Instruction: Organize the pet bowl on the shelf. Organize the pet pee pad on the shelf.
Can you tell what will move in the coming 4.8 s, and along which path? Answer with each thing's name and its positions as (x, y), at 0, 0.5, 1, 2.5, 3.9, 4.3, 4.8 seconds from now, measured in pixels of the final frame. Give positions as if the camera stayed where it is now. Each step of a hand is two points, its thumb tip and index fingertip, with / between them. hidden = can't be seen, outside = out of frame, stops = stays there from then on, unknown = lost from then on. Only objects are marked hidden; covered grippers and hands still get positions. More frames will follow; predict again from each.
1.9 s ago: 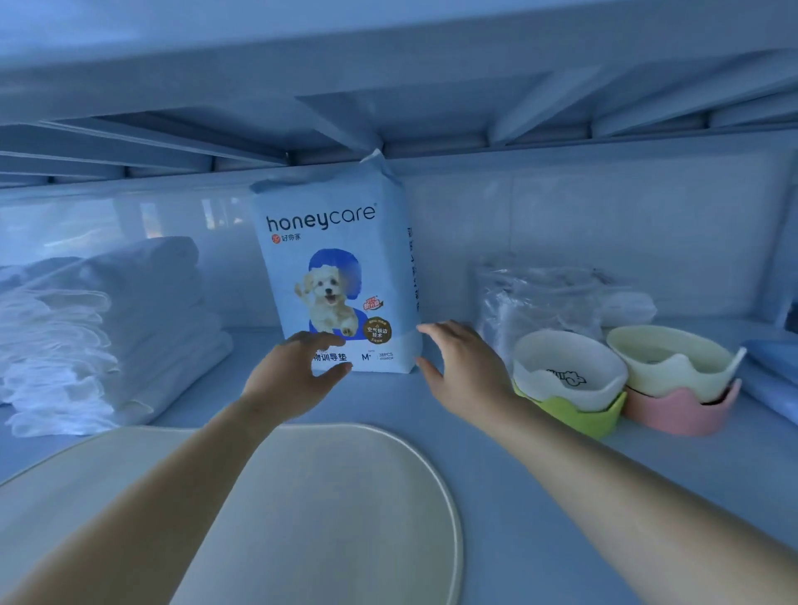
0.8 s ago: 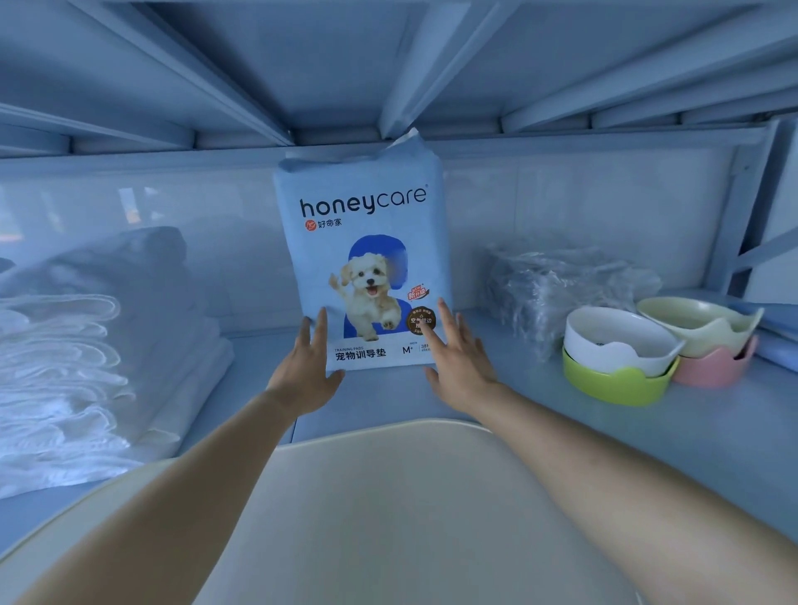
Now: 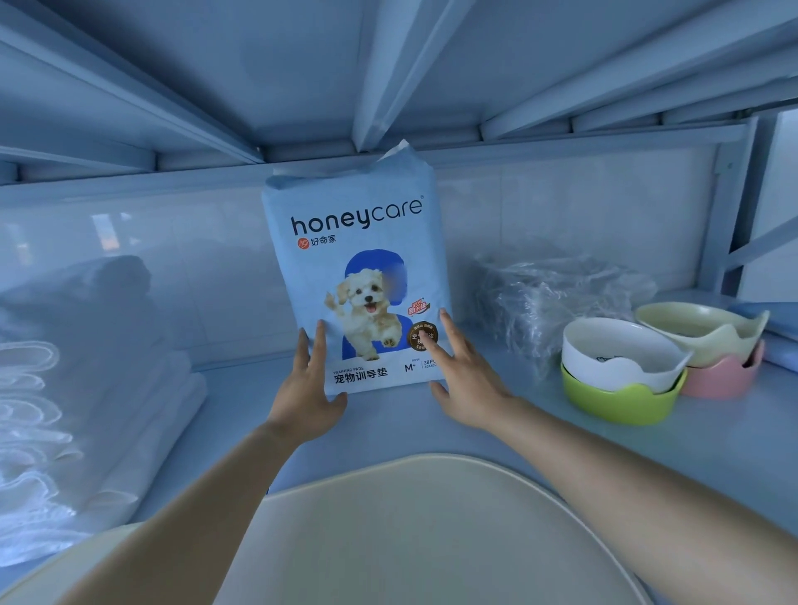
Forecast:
blue honeycare pee pad package: (363, 274) (400, 266) (399, 266) (409, 263) stops
cream oval pet pad mat: (362, 543) (362, 543) (362, 543) outside outside outside outside
left hand: (343, 392)/(320, 319) (362, 378)/(361, 312) (376, 373)/(389, 337) (403, 465)/(406, 456) (273, 535)/(291, 498) (264, 506)/(275, 496) (262, 492)/(275, 480)
right hand: (433, 375)/(422, 325) (442, 361)/(427, 320) (438, 361)/(426, 325) (442, 482)/(447, 457) (363, 508)/(374, 487) (350, 486)/(362, 478) (352, 476)/(354, 460)

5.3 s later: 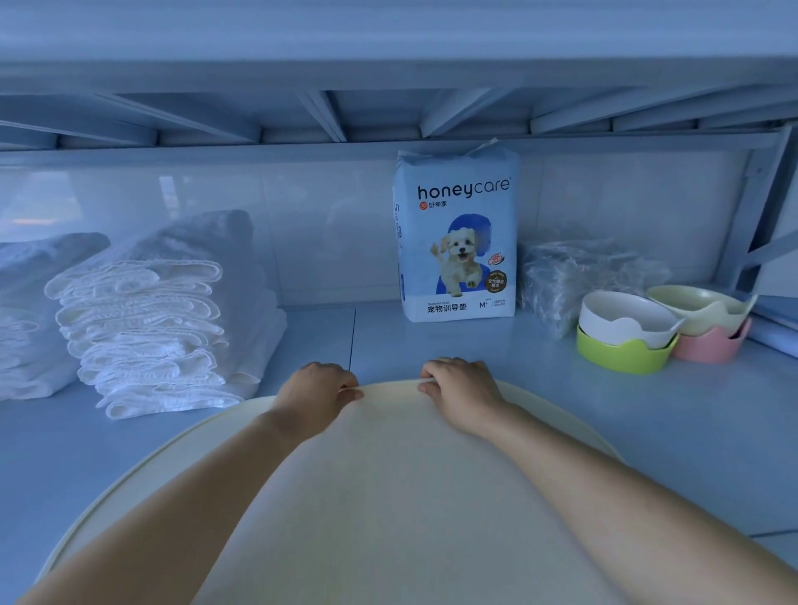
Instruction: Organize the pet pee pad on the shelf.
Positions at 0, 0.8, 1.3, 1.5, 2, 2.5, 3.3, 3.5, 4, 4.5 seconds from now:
cream oval pet pad mat: (374, 505) (454, 455) (445, 472) (447, 468) (448, 449) (385, 434) (361, 458) (367, 457) (323, 450) (308, 471)
left hand: (361, 381)/(356, 384) (437, 336)/(439, 328) (445, 383)/(444, 379) (446, 372)/(438, 366) (434, 328)/(435, 339) (353, 316)/(356, 333) (351, 365)/(375, 346) (347, 356)/(366, 352) (315, 313)/(331, 298) (290, 335)/(291, 315)
right hand: (420, 376)/(423, 377) (509, 319)/(504, 321) (508, 395)/(503, 391) (521, 399)/(515, 395) (521, 380)/(513, 368) (438, 394)/(443, 361) (438, 445)/(439, 425) (435, 445)/(441, 422) (377, 408)/(420, 356) (357, 422)/(372, 404)

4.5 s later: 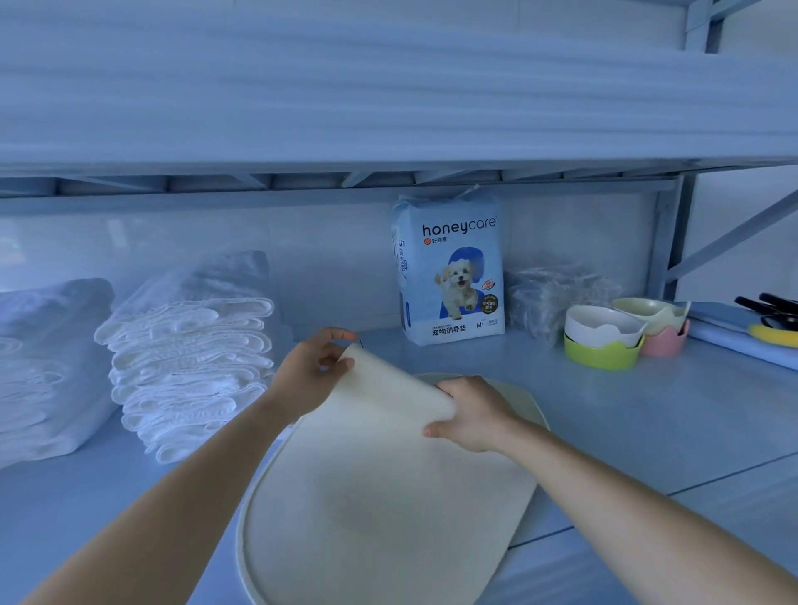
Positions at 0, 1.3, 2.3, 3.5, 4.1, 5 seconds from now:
cream oval pet pad mat: (387, 480) (491, 372) (512, 374) (574, 383) (482, 407) (488, 401)
left hand: (351, 359)/(357, 340) (436, 295)/(429, 276) (455, 329)/(457, 332) (497, 329)/(484, 317) (407, 366)/(403, 371) (525, 403)/(523, 394)
right hand: (420, 432)/(430, 414) (526, 311)/(530, 291) (537, 325)/(545, 319) (617, 298)/(613, 277) (521, 363)/(510, 347) (546, 406)/(534, 398)

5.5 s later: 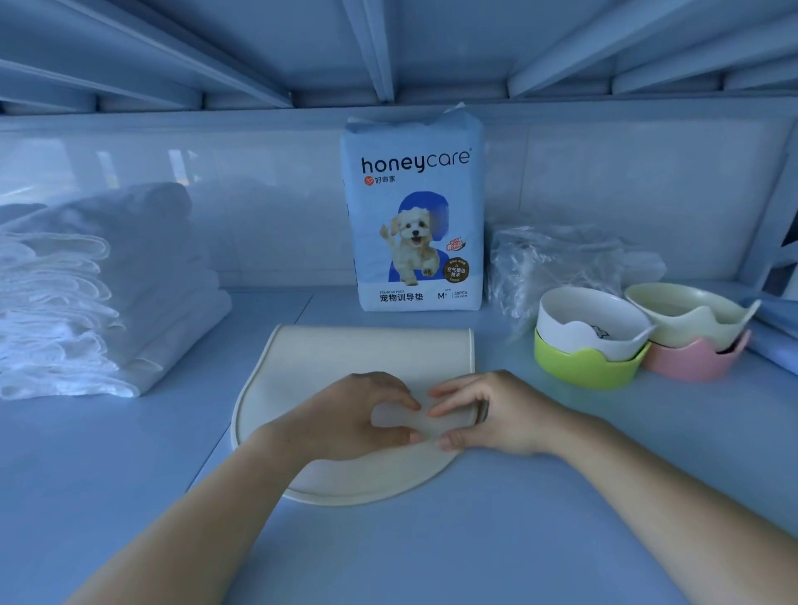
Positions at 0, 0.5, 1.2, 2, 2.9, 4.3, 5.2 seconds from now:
cream oval pet pad mat: (355, 402) (357, 402) (366, 394) (373, 388) stops
left hand: (421, 436)/(424, 407) (422, 437)/(425, 413) (381, 432)/(421, 417) (338, 383)/(389, 371) (372, 391)/(401, 371) (382, 389)/(393, 373) (381, 428)/(387, 420)
right hand: (431, 447)/(420, 414) (437, 439)/(432, 426) (458, 421)/(447, 412) (450, 383)/(440, 377) (443, 381)/(435, 379) (445, 364)/(450, 363) (434, 438)/(428, 404)

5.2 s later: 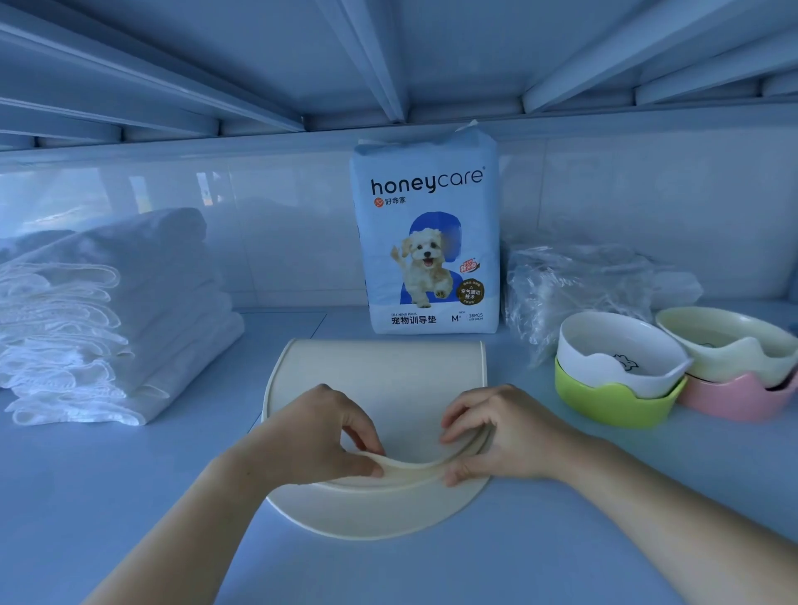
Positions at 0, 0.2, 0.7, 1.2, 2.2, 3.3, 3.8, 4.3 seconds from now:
cream oval pet pad mat: (380, 427) (380, 427) (378, 427) (378, 433) (385, 433) (379, 437) (433, 395) (431, 397)
left hand: (383, 469)/(390, 460) (386, 459)/(388, 456) (371, 471)/(388, 466) (391, 424)/(398, 425) (331, 400)/(345, 380) (363, 388)/(360, 364) (404, 357)/(408, 307) (402, 376)/(413, 358)
right hand: (441, 482)/(437, 441) (441, 474)/(435, 448) (447, 460)/(435, 458) (433, 438)/(431, 434) (430, 387)/(421, 366) (425, 387)/(440, 364) (465, 351)/(463, 309) (462, 368)/(461, 346)

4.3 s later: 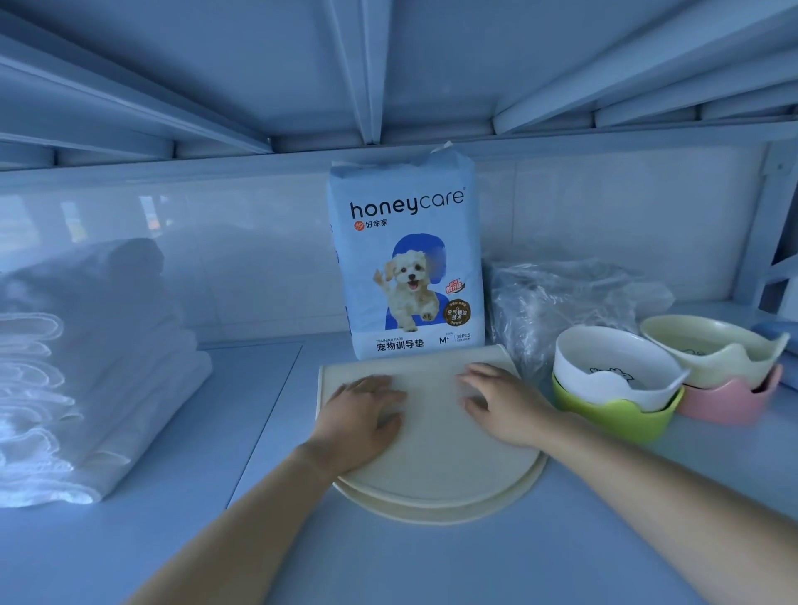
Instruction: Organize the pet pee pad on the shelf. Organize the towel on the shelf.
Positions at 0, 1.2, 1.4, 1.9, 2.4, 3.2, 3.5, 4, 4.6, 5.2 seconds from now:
cream oval pet pad mat: (430, 428) (434, 435) (432, 429) (428, 424) (427, 418) (427, 409) (426, 402) (430, 409) stops
left hand: (399, 409)/(407, 388) (409, 537)/(414, 476) (403, 517)/(410, 479) (381, 507)/(393, 491) (360, 473)/(384, 464) (360, 477)/(374, 470) (363, 470)/(377, 469) (384, 482)/(385, 470) (357, 467)/(359, 450) (35, 503)/(54, 482)
right hand: (460, 394)/(454, 370) (488, 518)/(454, 464) (491, 524)/(458, 465) (496, 499)/(471, 480) (505, 463)/(480, 455) (508, 451)/(494, 443) (514, 439)/(492, 434) (490, 486)/(482, 446) (429, 473)/(426, 453) (96, 514)/(87, 496)

